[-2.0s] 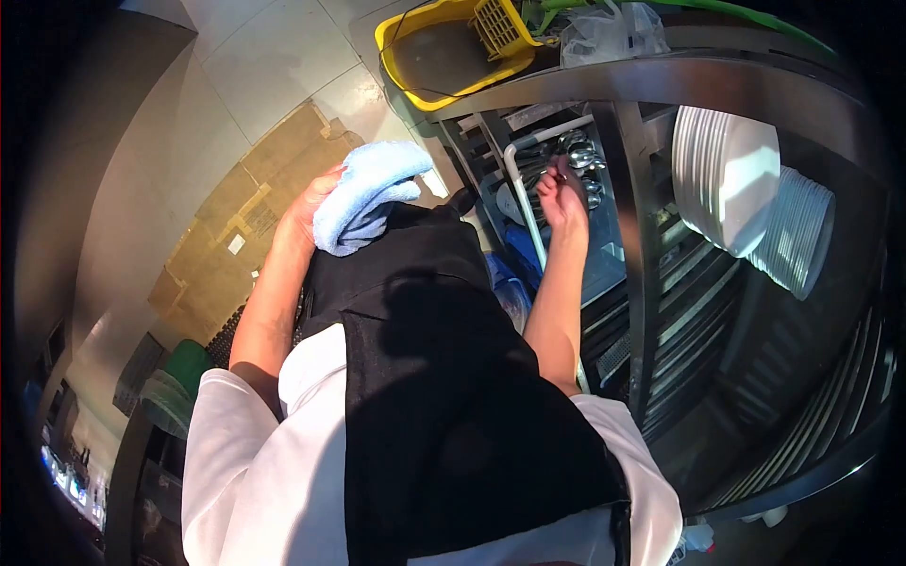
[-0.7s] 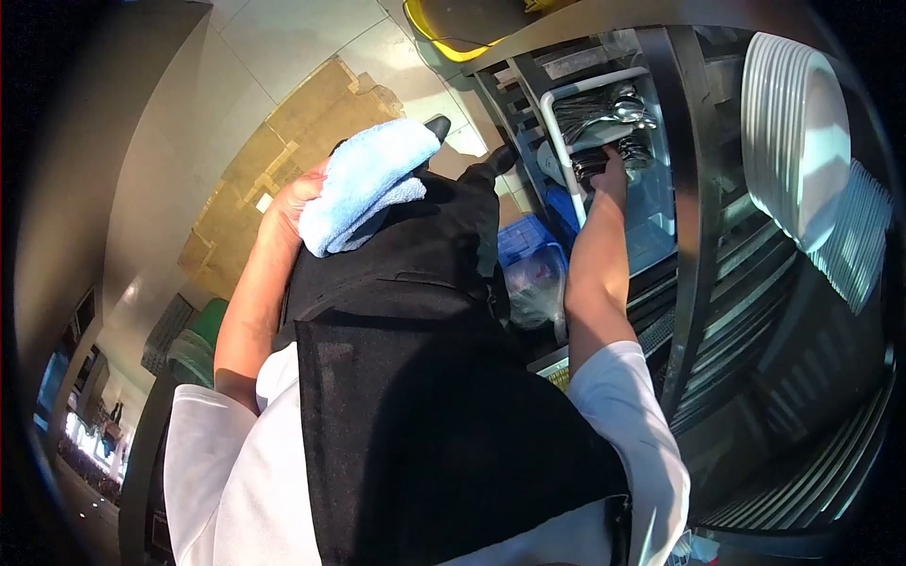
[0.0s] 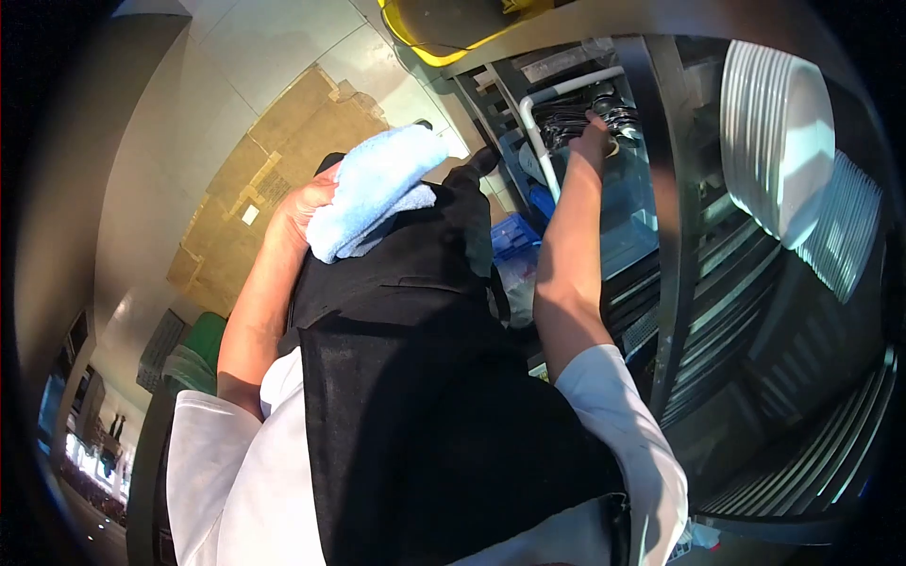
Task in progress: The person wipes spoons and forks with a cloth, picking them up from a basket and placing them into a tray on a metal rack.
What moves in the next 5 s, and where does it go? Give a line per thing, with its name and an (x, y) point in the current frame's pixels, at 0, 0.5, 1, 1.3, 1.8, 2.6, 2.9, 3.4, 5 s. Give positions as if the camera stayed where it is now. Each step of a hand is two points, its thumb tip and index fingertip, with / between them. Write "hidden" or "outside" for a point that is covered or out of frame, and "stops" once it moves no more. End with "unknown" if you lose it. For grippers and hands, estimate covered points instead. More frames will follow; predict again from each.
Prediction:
blue cloth: (372, 191) (379, 186) (378, 189) (383, 186) (506, 142) (506, 123) (481, 111) (498, 109) (401, 148)
bunch of metal spoons: (589, 125) (591, 111) (591, 111) (588, 111) (589, 109) (598, 109) (601, 102) (602, 106) (604, 122)
left hand: (338, 195)/(386, 160) (344, 190)/(389, 152) (346, 192)/(390, 154) (353, 186)/(394, 153) (525, 107)/(526, 111) (546, 110)/(532, 95) (557, 131)/(551, 113) (561, 118)/(564, 107) (432, 219)/(458, 206)
right hand: (590, 109)/(596, 116) (571, 101)/(583, 120) (567, 95)/(599, 122) (562, 104)/(602, 120) (567, 106)/(601, 111) (577, 103)/(597, 113) (581, 99)/(582, 110) (612, 91)/(630, 86) (455, 264)/(470, 242)

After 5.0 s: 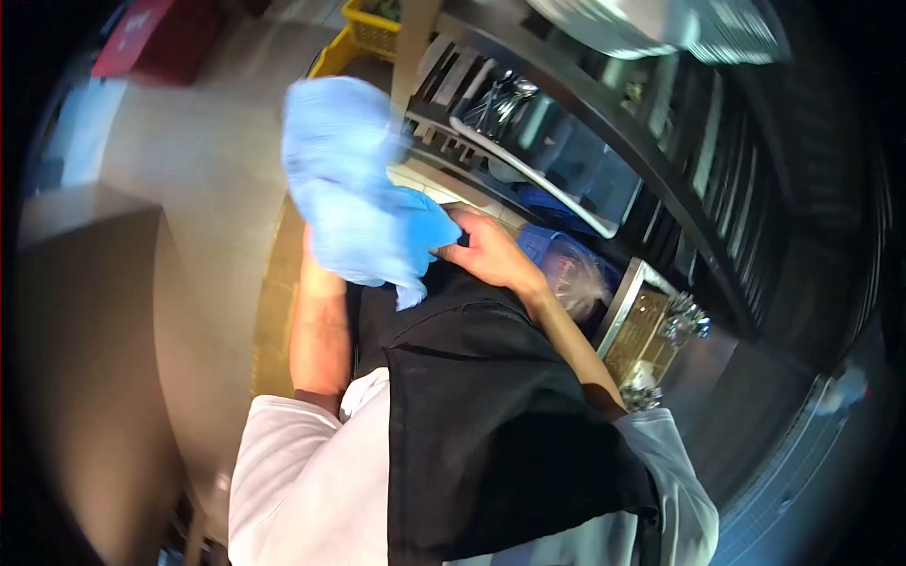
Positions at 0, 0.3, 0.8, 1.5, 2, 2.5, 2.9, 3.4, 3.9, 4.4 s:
blue cloth: (354, 191) (504, 317) (545, 429) (630, 342) (652, 369) (649, 383) (646, 377) (650, 375) (640, 370) (639, 363)
left hand: (402, 225)/(421, 210) (456, 278)/(449, 252) (524, 393)/(531, 380) (595, 380)/(599, 365) (619, 401)/(626, 386) (621, 407)/(631, 395) (623, 398)/(633, 386) (631, 390)/(644, 378) (627, 381)/(643, 369) (626, 372)/(644, 360)
right hand: (443, 252)/(446, 230) (618, 342)/(590, 326) (611, 432)/(594, 421) (619, 436)/(615, 440) (619, 415)/(631, 437) (626, 418)/(631, 438) (621, 417)/(625, 434) (630, 431)/(631, 433) (631, 431)/(633, 433) (621, 433)/(627, 438)

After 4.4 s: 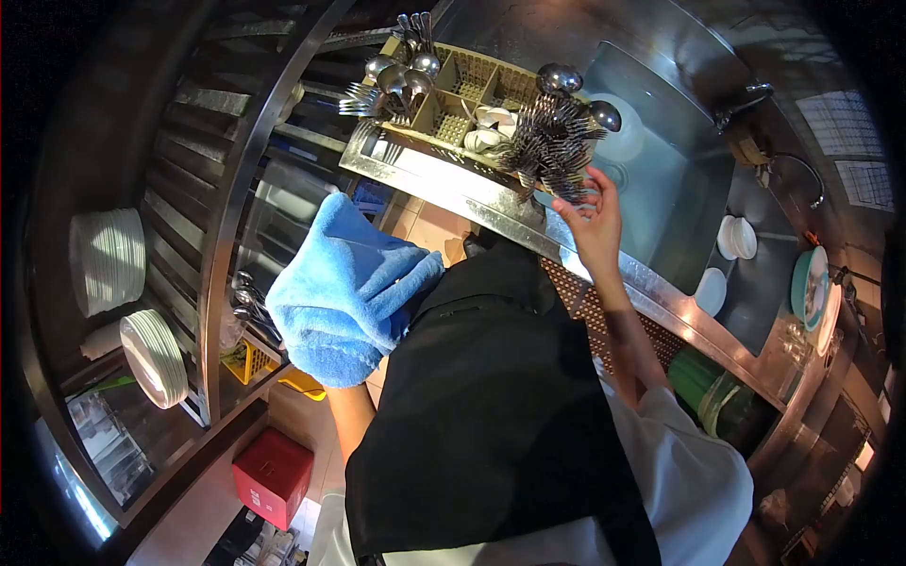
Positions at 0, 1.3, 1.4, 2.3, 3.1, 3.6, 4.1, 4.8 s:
blue cloth: (340, 291) (350, 310) (354, 293) (366, 298) (394, 286) (402, 284) (396, 287) (391, 283)
bunch of metal forks: (573, 188) (285, 260) (251, 286) (350, 297) (380, 282) (387, 278) (383, 282) (372, 284)
left hand: (352, 311)/(330, 292) (358, 251)/(380, 227) (343, 279)/(365, 253) (329, 270)/(347, 249) (334, 247)/(374, 216) (346, 249)/(392, 219) (342, 252)/(391, 222) (335, 253)/(374, 229)
right hand: (559, 197)/(587, 169) (415, 229)/(417, 221) (531, 184)/(539, 174) (499, 102)/(510, 106) (549, 194)/(570, 177) (561, 179)/(571, 171) (542, 183)/(555, 163) (565, 179)/(567, 175)

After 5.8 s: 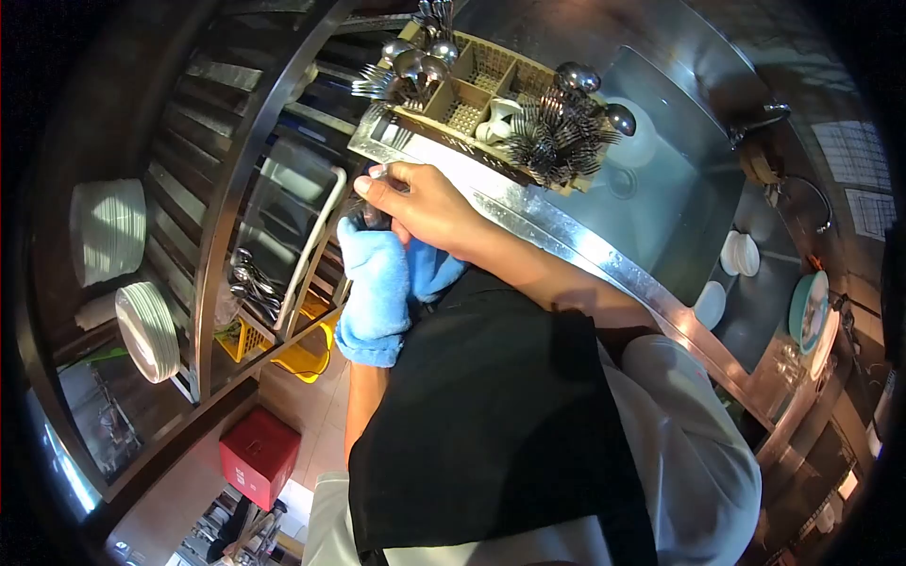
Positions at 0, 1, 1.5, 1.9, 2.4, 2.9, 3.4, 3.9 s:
blue cloth: (382, 287) (365, 284) (397, 281) (391, 284) (397, 280) (373, 280) (381, 304) (371, 303)
bunch of metal forks: (371, 219) (373, 272) (370, 280) (384, 271) (389, 269) (384, 273) (393, 291) (403, 239)
handful of metal forks: hidden hidden hidden (536, 163) (571, 164) (638, 227) (391, 249) hidden
left hand: (366, 199)/(387, 183) (347, 238)/(388, 206) (360, 253)/(373, 234) (378, 247)/(403, 230) (385, 229)/(430, 215) (367, 239)/(388, 225) (394, 215)/(440, 202) (405, 238)/(418, 222)
right hand: (369, 193)/(378, 196) (583, 146)/(594, 149) (497, 203)/(503, 191) (519, 174)/(527, 158) (559, 166)/(558, 159) (693, 224)/(662, 221) (411, 244)/(385, 246) (392, 223)/(398, 174)

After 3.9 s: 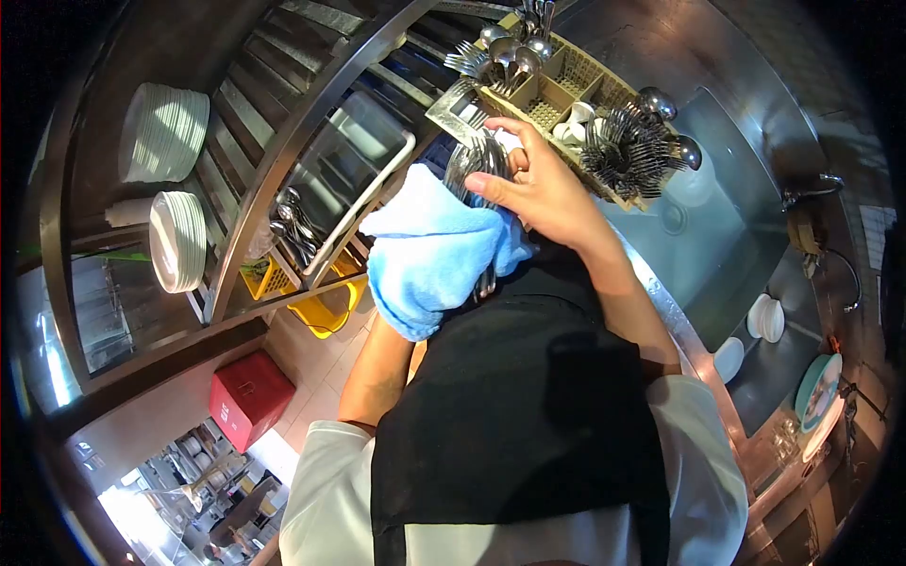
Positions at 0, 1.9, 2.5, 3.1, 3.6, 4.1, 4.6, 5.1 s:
blue cloth: (432, 250) (448, 229) (449, 246) (458, 222) (454, 207) (460, 231) (456, 223) (441, 236)
bunch of metal forks: (478, 198) (433, 222) (452, 219) (479, 195) (482, 185) (494, 208) (488, 193) (452, 199)
handful of metal forks: hidden (607, 158) (619, 166) (648, 148) (575, 163) (486, 196) (510, 177) (456, 160)
left hand: (484, 195)/(496, 187) (502, 221)/(543, 207) (502, 184)/(518, 180) (486, 161)/(488, 159) (483, 175)/(480, 176) (496, 204)/(488, 192) (479, 207)/(474, 180) (467, 208)/(460, 185)
right hand: (475, 178)/(486, 140) (584, 183)/(610, 156) (613, 165)/(619, 152) (661, 125)/(656, 134) (588, 104)/(580, 110) (499, 146)/(495, 163) (500, 131)/(511, 136) (455, 147)/(458, 120)

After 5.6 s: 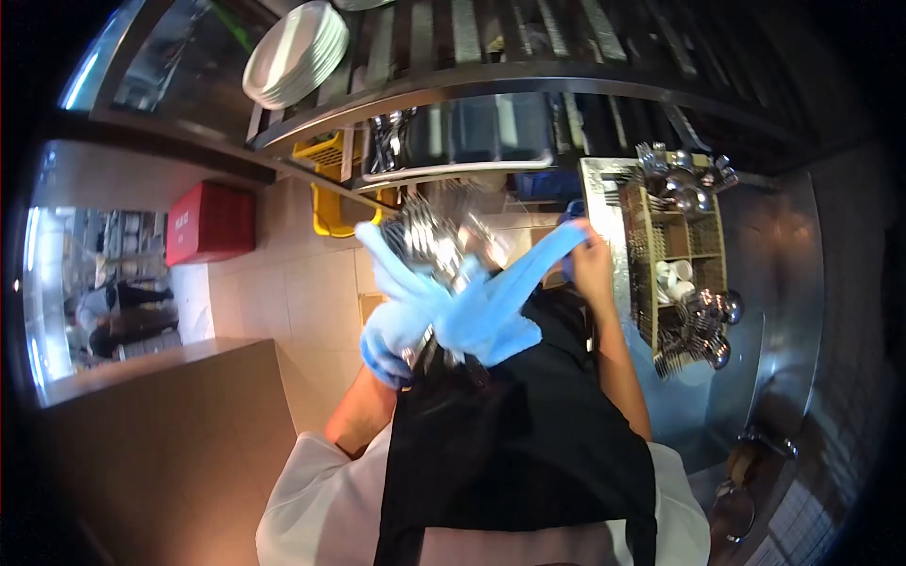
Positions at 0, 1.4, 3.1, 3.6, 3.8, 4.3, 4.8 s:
blue cloth: (456, 308) (369, 257) (391, 223) (393, 220) (394, 235) (387, 223) (388, 226)
bunch of metal forks: (439, 269) (372, 241) (376, 215) (377, 212) (381, 213) (374, 213) (382, 212)
left hand: (452, 289)/(452, 267) (371, 269)/(375, 256) (382, 249)/(382, 235) (383, 247)/(383, 234) (383, 246)/(384, 232) (374, 248)/(373, 235) (382, 241)/(383, 229)
right hand: (570, 238)/(566, 229) (408, 188)/(408, 179) (415, 161)/(430, 160) (407, 155)/(403, 161) (407, 199)/(408, 206) (404, 166)/(417, 171) (408, 178)/(421, 179)

